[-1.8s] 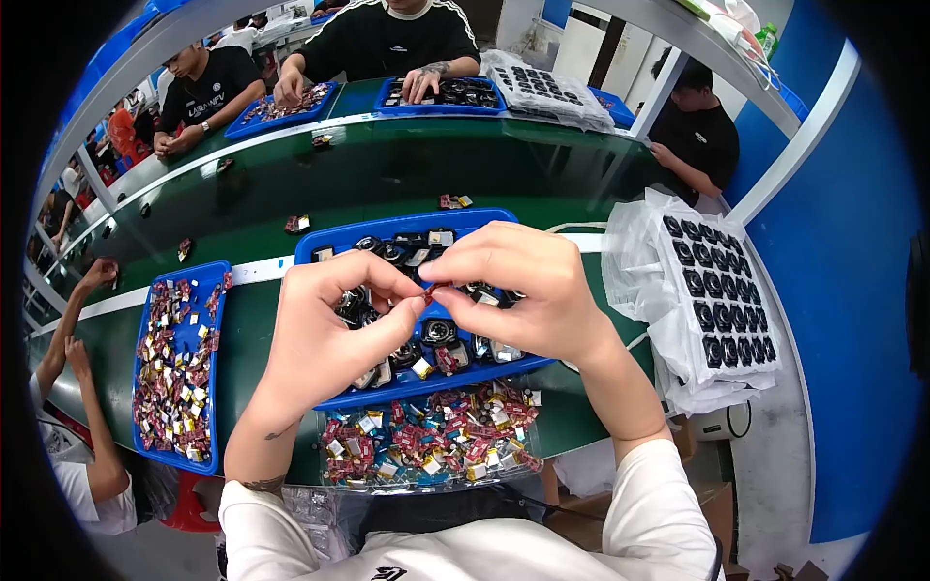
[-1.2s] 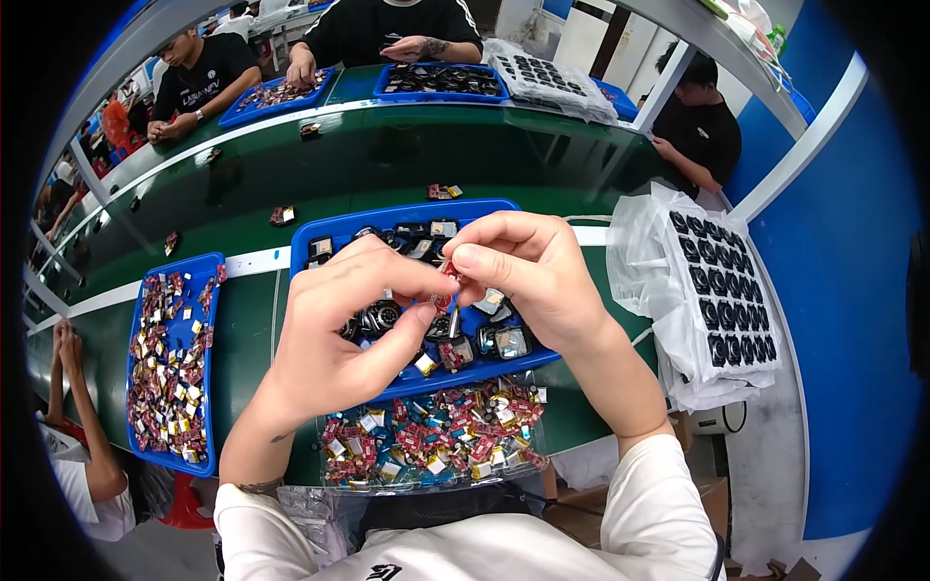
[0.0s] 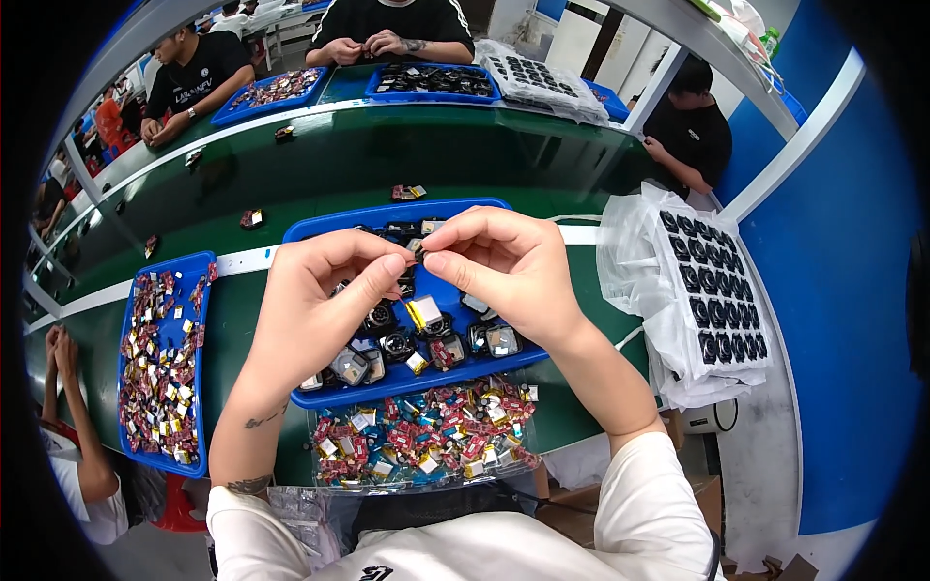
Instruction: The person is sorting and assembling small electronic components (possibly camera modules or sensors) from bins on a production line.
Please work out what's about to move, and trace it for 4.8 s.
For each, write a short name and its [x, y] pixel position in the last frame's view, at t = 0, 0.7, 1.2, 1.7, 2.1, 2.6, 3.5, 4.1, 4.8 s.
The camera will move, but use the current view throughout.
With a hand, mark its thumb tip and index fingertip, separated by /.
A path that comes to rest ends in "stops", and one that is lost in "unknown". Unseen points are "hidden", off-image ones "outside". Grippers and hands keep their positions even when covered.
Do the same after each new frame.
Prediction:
red circuit board with battery: [407, 276] [343, 268] [334, 269] [364, 269] [354, 275] [358, 272] [401, 259] [421, 269] [406, 219]
black plastic housing: hidden hidden [430, 287] [433, 279] [413, 262] [417, 267] [424, 257] [439, 257] [415, 212]
left hand: [401, 272]/[401, 261] [393, 259]/[387, 260] [388, 265]/[383, 267] [400, 269]/[397, 271] [397, 258]/[394, 260] [399, 255]/[397, 255] [396, 268]/[386, 270] [417, 281]/[416, 277] [365, 233]/[364, 238]
right hand: [432, 259]/[430, 246] [432, 349]/[437, 312] [416, 318]/[431, 283] [426, 253]/[422, 240] [422, 260]/[409, 224] [420, 263]/[406, 231] [439, 240]/[428, 220] [441, 253]/[445, 235] [436, 209]/[439, 198]

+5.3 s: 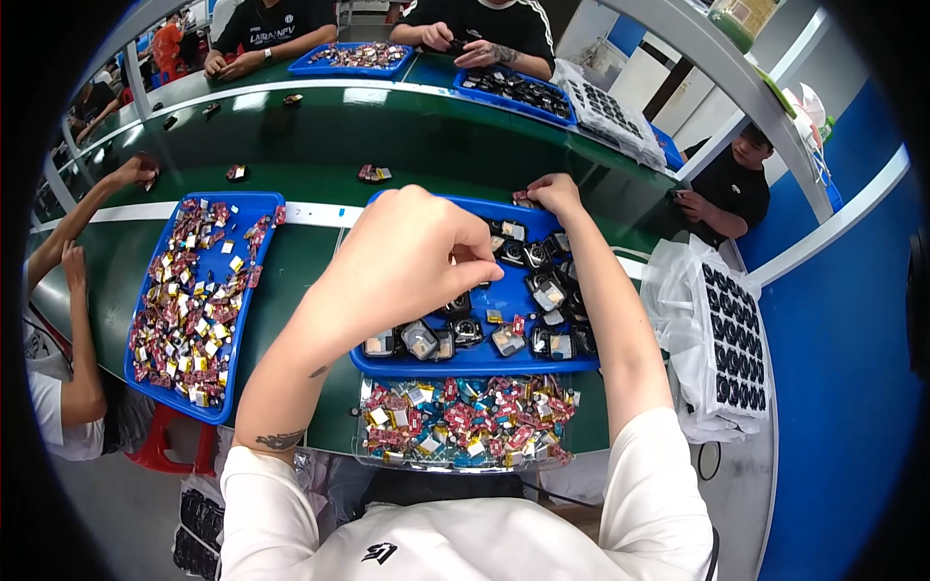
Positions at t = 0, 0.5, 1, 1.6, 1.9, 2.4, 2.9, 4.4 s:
red circuit board with battery: hidden hidden [460, 414] [522, 346] [510, 363] [525, 329] [512, 321] [506, 280]
black plastic housing: hidden hidden [548, 293] [548, 293] [548, 293] [548, 293] [548, 293] [515, 318]
left hand: [487, 268]/[473, 259] [458, 307]/[495, 278] [481, 323]/[511, 296] [509, 356]/[502, 347] [500, 371]/[493, 359] [539, 336]/[531, 325] [537, 334]/[526, 330] [539, 297]/[532, 295]
right hand: [529, 195]/[531, 189] [514, 332]/[514, 324] [480, 422]/[469, 409] [530, 357]/[531, 346] [523, 369]/[527, 361] [551, 337]/[543, 328] [558, 331]/[555, 322] [504, 338]/[519, 318]

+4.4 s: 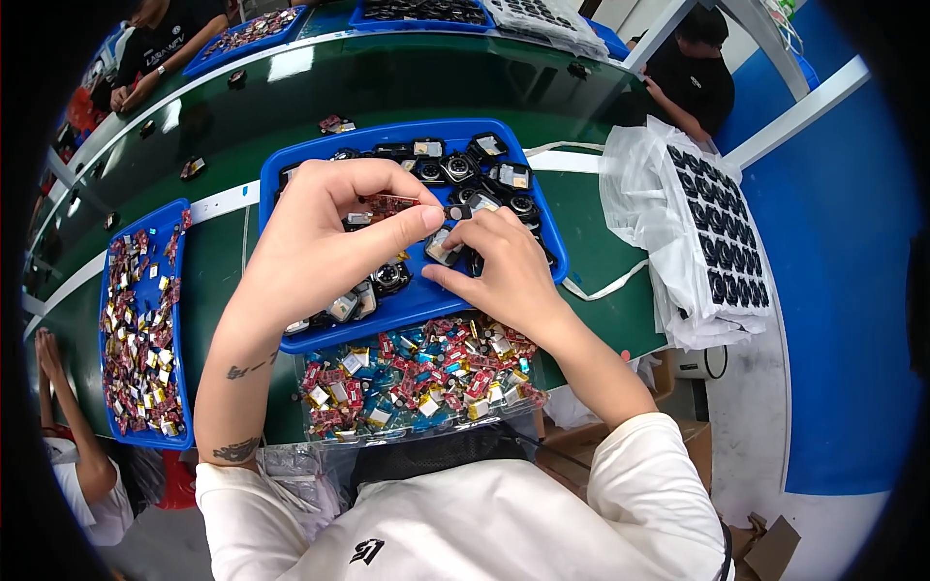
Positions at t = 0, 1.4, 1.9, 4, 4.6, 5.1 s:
red circuit board with battery: [389, 208] [418, 244] [426, 243] [413, 111] stops
black plastic housing: [446, 247] [454, 248] [460, 250] [425, 114] stops
red circuit board with battery: hidden hidden hidden [426, 209] [433, 234] [446, 242]
left hand: [436, 216]/[432, 216] [423, 244]/[419, 237] [433, 247]/[427, 237] [388, 150]/[366, 189] [421, 242]/[424, 211] [449, 260]/[446, 231]
right hand: [439, 272]/[452, 245] [444, 260]/[431, 229] [456, 246]/[441, 221] [441, 210]/[453, 199] [450, 235]/[444, 218] [463, 221]/[450, 223]

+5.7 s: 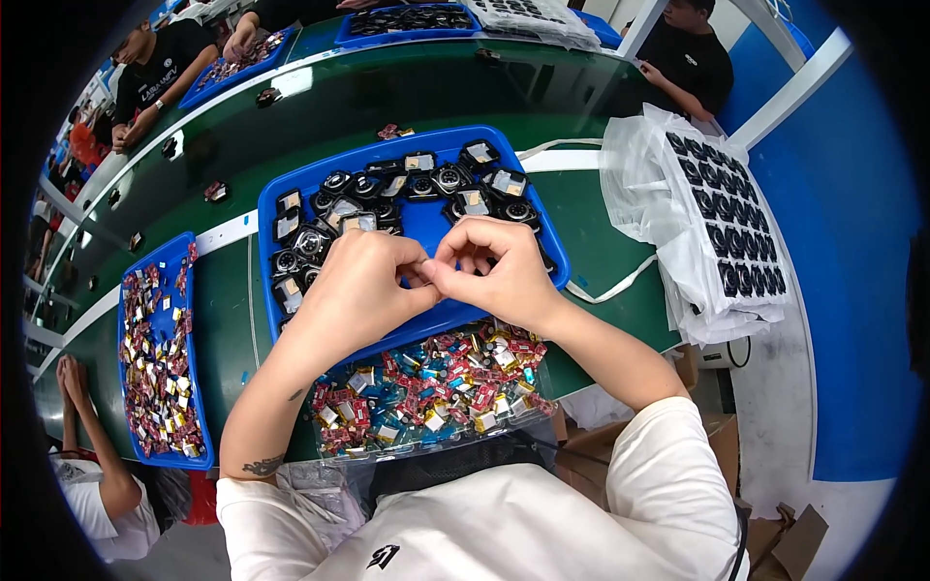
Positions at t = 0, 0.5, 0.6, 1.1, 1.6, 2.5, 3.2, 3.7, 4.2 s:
red circuit board with battery: [424, 272] [419, 255] [420, 257] [273, 182] [290, 197] [331, 194] [319, 189] [314, 192] [359, 155]
black plastic housing: hidden hidden hidden [358, 232] [331, 248] [375, 164] [362, 176] [358, 180] [380, 153]
left hand: [433, 290]/[416, 278] [424, 245]/[422, 247] [429, 248]/[426, 251] [270, 149]/[283, 156] [284, 163]/[296, 168] [336, 173]/[340, 175] [339, 175]/[341, 171] [336, 174]/[339, 174] [347, 170]/[342, 163]
right hand: [429, 277]/[441, 261] [451, 244]/[444, 249] [450, 245]/[445, 251] [421, 242]/[409, 233] [332, 276]/[315, 243] [372, 162]/[360, 127] [360, 180]/[344, 148] [354, 176]/[338, 148] [391, 132]/[378, 116]

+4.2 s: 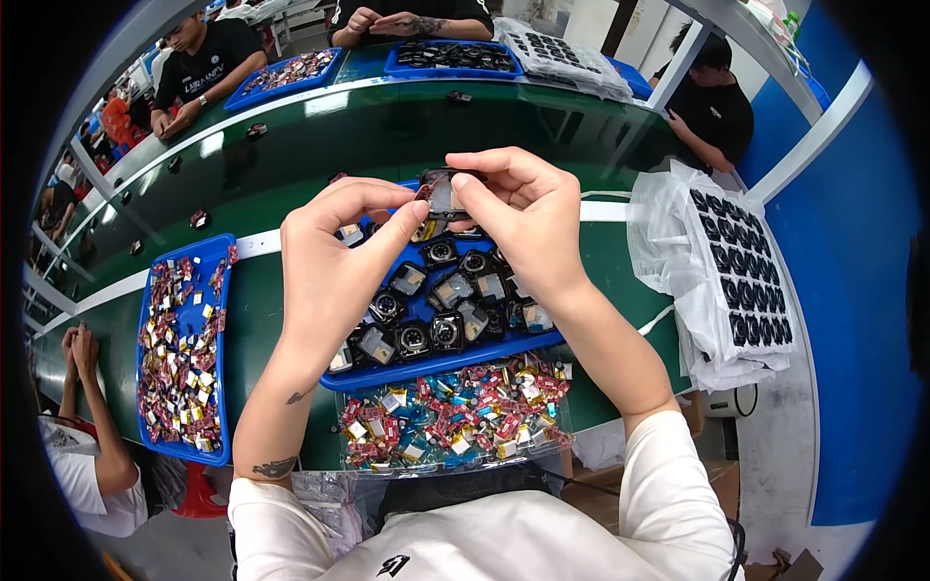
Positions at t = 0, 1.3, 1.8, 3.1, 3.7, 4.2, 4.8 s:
red circuit board with battery: [424, 193] [474, 141] hidden [460, 182] stops
black plastic housing: [446, 195] [484, 144] hidden [470, 185] stops
red circuit board with battery: hidden hidden hidden [473, 317] [454, 295] [443, 283] [451, 292]
left hand: [416, 207]/[410, 198] [364, 172]/[353, 208] [382, 171]/[371, 216] [455, 321]/[450, 316] [461, 303]/[447, 293] [467, 297]/[465, 294] [474, 313]/[469, 307]
right hand: [458, 178]/[446, 161] [483, 136]/[480, 129] [466, 170]/[466, 158] [489, 322]/[492, 311] [494, 305]/[482, 288] [509, 286]/[500, 269] [510, 300]/[498, 302]

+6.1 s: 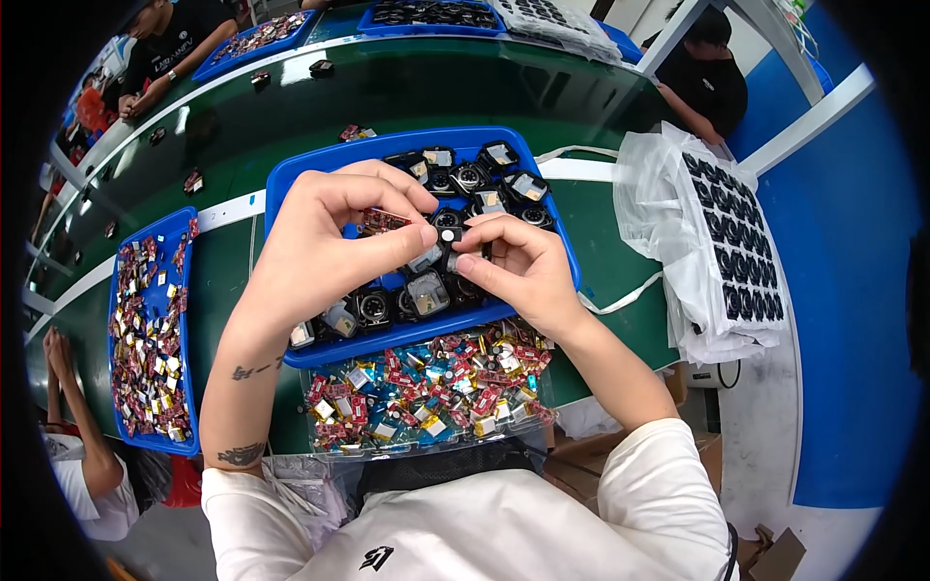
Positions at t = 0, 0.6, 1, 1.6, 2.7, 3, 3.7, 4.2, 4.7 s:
red circuit board with battery: [384, 222] [413, 246] [417, 248] [422, 245] [476, 245] [475, 240] [472, 240] [446, 128] hidden
black plastic housing: [464, 264] [471, 254] [470, 255] [468, 254] [491, 247] [491, 243] [490, 244] [461, 126] hidden
left hand: [425, 236]/[420, 236] [446, 253]/[441, 246] [446, 249]/[441, 246] [452, 246]/[446, 244] [470, 257]/[461, 256] [469, 253]/[457, 252] [463, 252]/[432, 255] [408, 185]/[383, 210] [326, 119]/[325, 148]
right hand: [461, 267]/[469, 248] [468, 260]/[460, 221] [465, 261]/[458, 226] [472, 251]/[461, 225] [486, 245]/[498, 226] [485, 250]/[497, 227] [484, 247]/[497, 228] [454, 118]/[447, 111] [451, 120]/[455, 100]

